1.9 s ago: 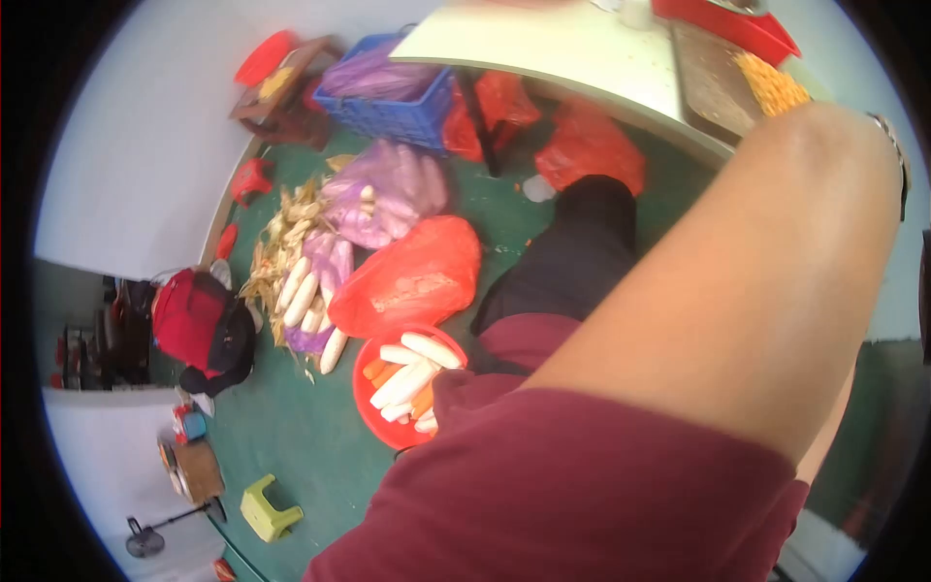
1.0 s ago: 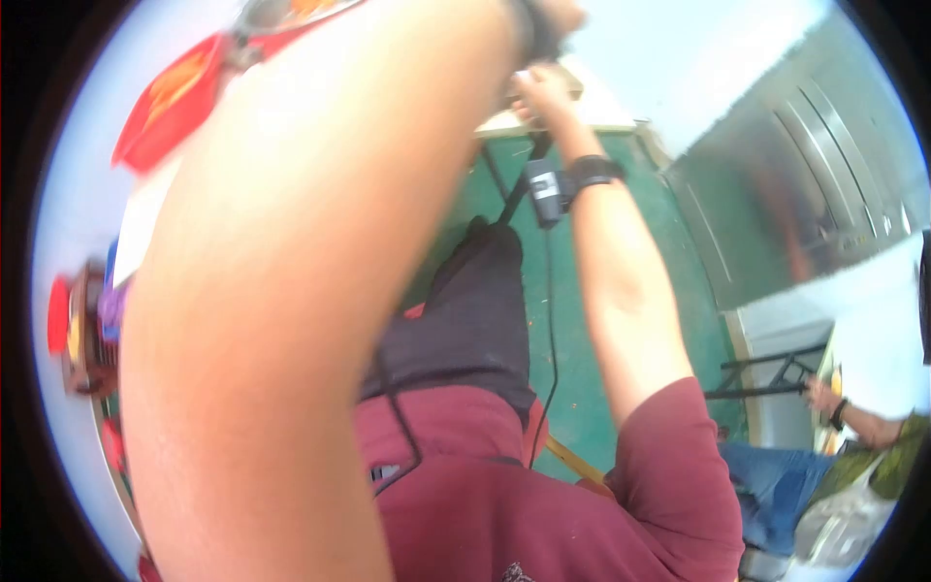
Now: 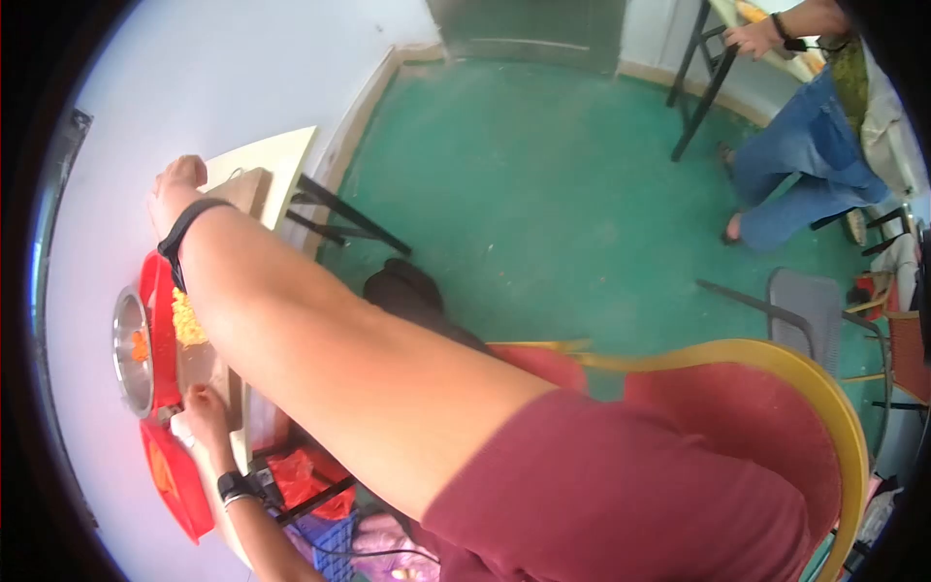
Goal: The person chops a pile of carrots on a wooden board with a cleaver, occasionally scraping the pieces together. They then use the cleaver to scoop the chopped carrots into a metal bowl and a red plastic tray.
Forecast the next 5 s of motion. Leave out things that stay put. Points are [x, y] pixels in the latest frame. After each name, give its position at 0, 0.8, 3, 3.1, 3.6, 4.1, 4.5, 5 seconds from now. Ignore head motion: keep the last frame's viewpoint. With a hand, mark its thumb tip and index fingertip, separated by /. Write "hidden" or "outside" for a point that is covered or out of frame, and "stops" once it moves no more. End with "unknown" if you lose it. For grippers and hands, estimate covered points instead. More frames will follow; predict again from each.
steel cleaver: [204, 252] [199, 270] hidden [204, 224] [190, 244] [177, 264] [160, 272] [127, 262]
right hand: [178, 220]/[176, 204] [148, 202]/[148, 196] unknown

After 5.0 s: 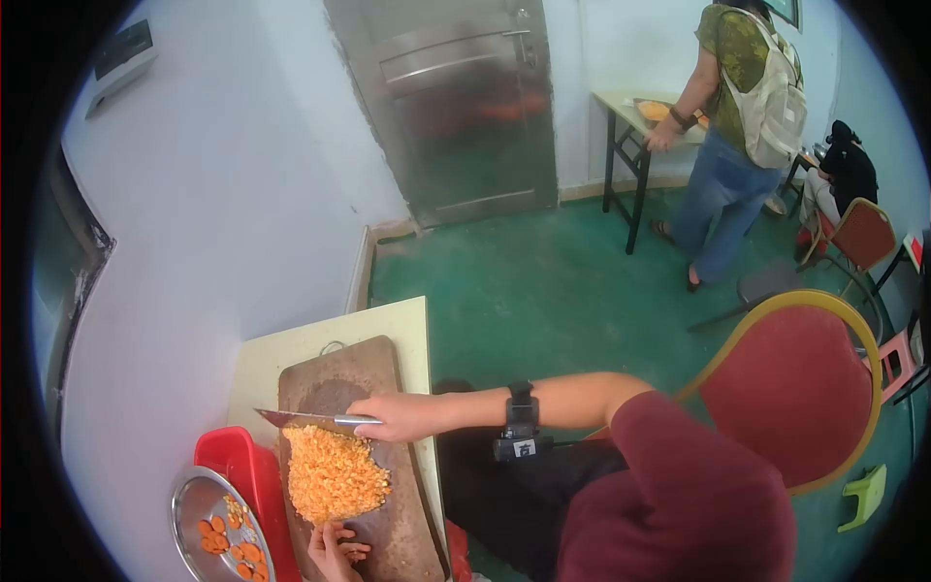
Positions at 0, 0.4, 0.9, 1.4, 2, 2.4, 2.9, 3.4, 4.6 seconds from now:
steel cleaver: [303, 418] [305, 443] [281, 455] [290, 470] [293, 471] [275, 472] [294, 476] [291, 471] [289, 453]
left hand: [329, 524]/[341, 525] [329, 522]/[342, 525] [320, 526]/[338, 534] [296, 538]/[314, 545] stops
right hand: [359, 431]/[356, 424] [354, 450]/[334, 440] [327, 446]/[308, 437] [329, 456]/[310, 450] [333, 461]/[315, 456] [322, 464]/[308, 459] [329, 462]/[312, 457] [324, 451]/[309, 444] [321, 435]/[308, 430]

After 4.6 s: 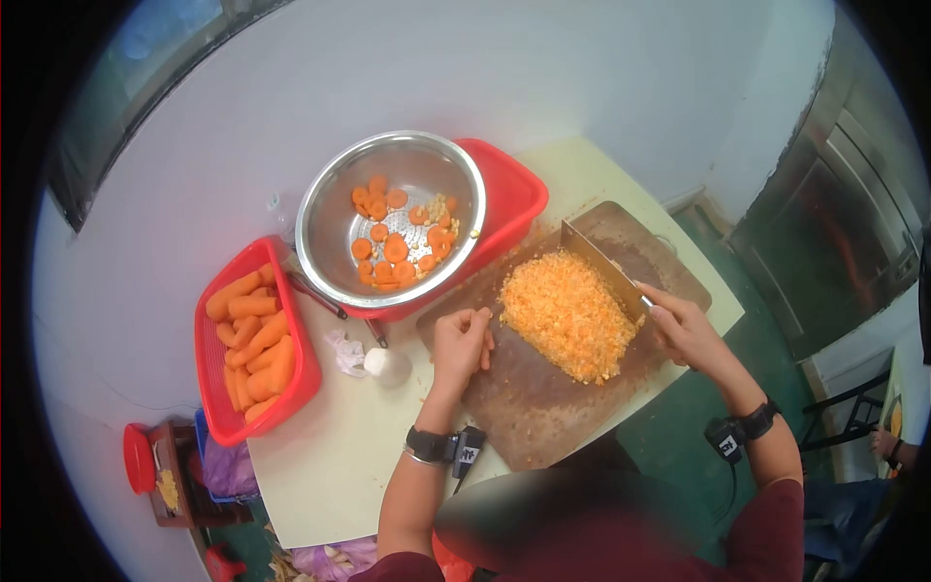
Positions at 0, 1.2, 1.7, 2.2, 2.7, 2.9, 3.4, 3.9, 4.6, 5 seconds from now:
steel cleaver: [604, 272] [577, 288] [562, 306] [560, 296] [553, 317] [547, 327] [535, 338] [551, 307] [560, 311] [572, 289]
left hand: [486, 308]/[487, 337] [483, 308]/[484, 336] [457, 300]/[458, 335] [449, 303]/[455, 336] [442, 302]/[451, 335] [442, 303]/[452, 335] [442, 303]/[452, 336] [431, 305]/[444, 337] stops
right hand: [659, 307]/[641, 284] [641, 326]/[620, 304] [626, 348]/[606, 320] [622, 358]/[601, 326] [619, 369]/[599, 338] [613, 374]/[594, 344] [603, 392]/[583, 360] [616, 378]/[598, 345] [624, 360]/[607, 330] [635, 352]/[619, 321]

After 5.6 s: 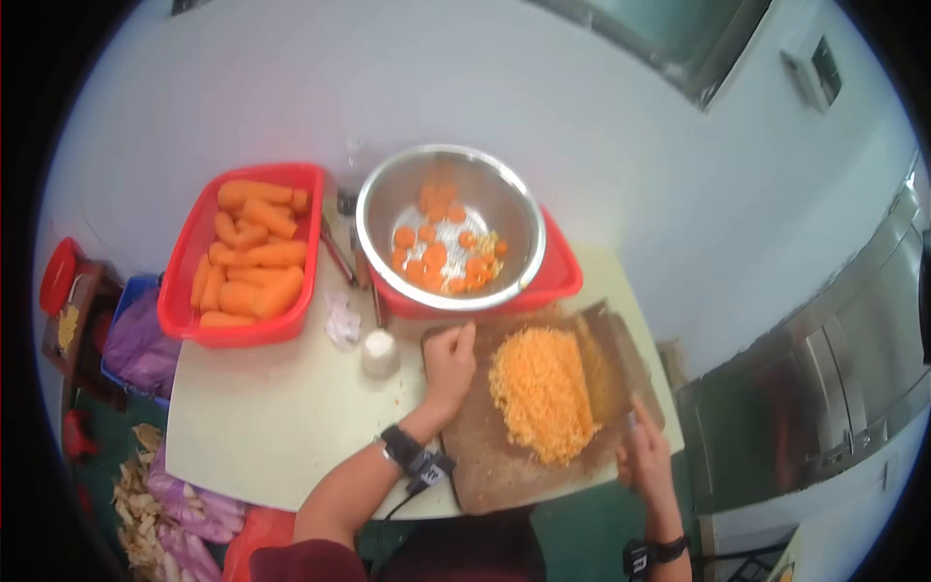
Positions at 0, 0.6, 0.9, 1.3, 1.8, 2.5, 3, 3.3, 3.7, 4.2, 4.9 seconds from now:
steel cleaver: [611, 367] [603, 371] [606, 365] [595, 377] [596, 375] [610, 365] [604, 376] [611, 370] [618, 361] [599, 367] [582, 372]

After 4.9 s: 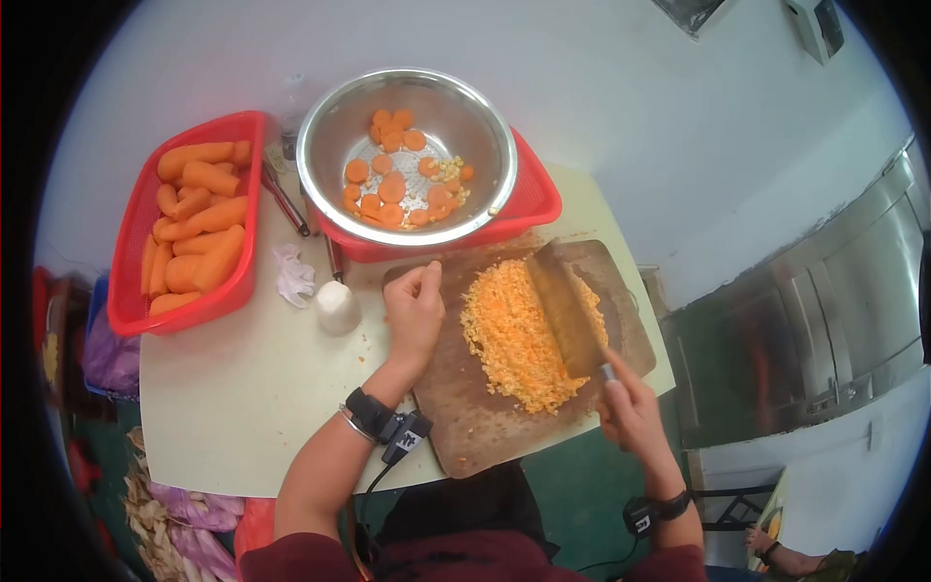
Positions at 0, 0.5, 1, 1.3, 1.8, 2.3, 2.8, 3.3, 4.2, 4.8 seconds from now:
steel cleaver: [567, 311] [553, 323] [548, 323] [542, 326] [531, 330] [518, 327] [536, 318] [549, 319] [623, 290] [596, 321]
right hand: [610, 386]/[601, 354] [593, 392]/[582, 361] [597, 388]/[581, 363] [587, 394]/[574, 366] [579, 400]/[564, 370] [568, 406]/[554, 374] [582, 401]/[568, 369] [599, 384]/[585, 356] [643, 358]/[627, 329] [615, 365]/[597, 342]

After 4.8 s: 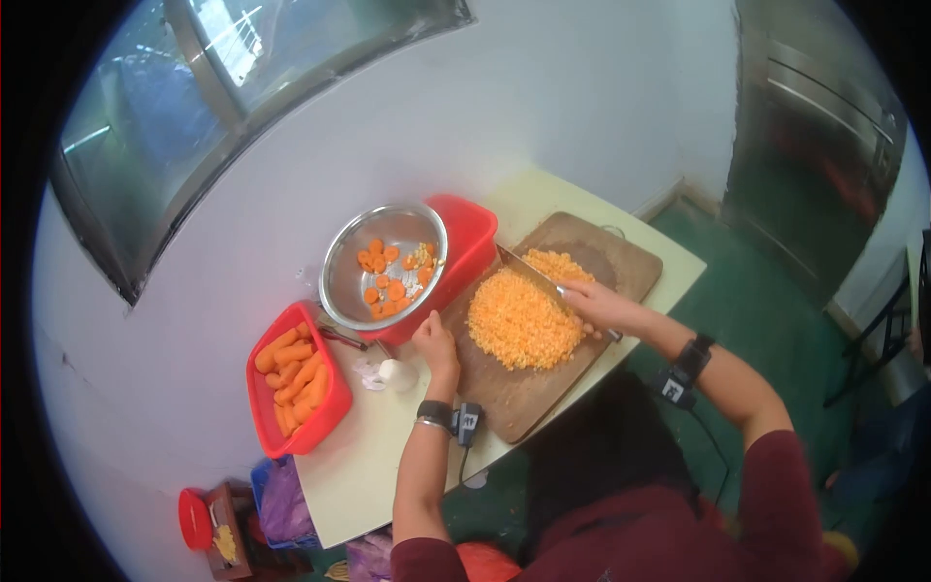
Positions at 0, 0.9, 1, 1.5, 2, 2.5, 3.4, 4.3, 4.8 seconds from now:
steel cleaver: [532, 276] [560, 217] [555, 218] [526, 244] [552, 229] [563, 236] [563, 246] [583, 258] [581, 256]
wooden cutting board: [541, 326] [541, 326] [541, 326] [541, 326] [541, 326] [541, 326] [543, 314] [550, 321] [547, 303]
left hand: [431, 311]/[442, 332] [453, 311]/[457, 332] [454, 314]/[459, 335] [481, 383]/[499, 386] [496, 381]/[511, 380] [458, 270]/[465, 271] [489, 270]/[475, 274] [462, 299]/[440, 318] [485, 271]/[458, 284]
right hand: [566, 295]/[555, 289] [603, 227]/[589, 217] [602, 227]/[587, 217] [578, 245]/[556, 238] [594, 212]/[585, 225] [608, 223]/[598, 232] [604, 232]/[597, 233] [623, 244]/[623, 243] [622, 243]/[622, 240]

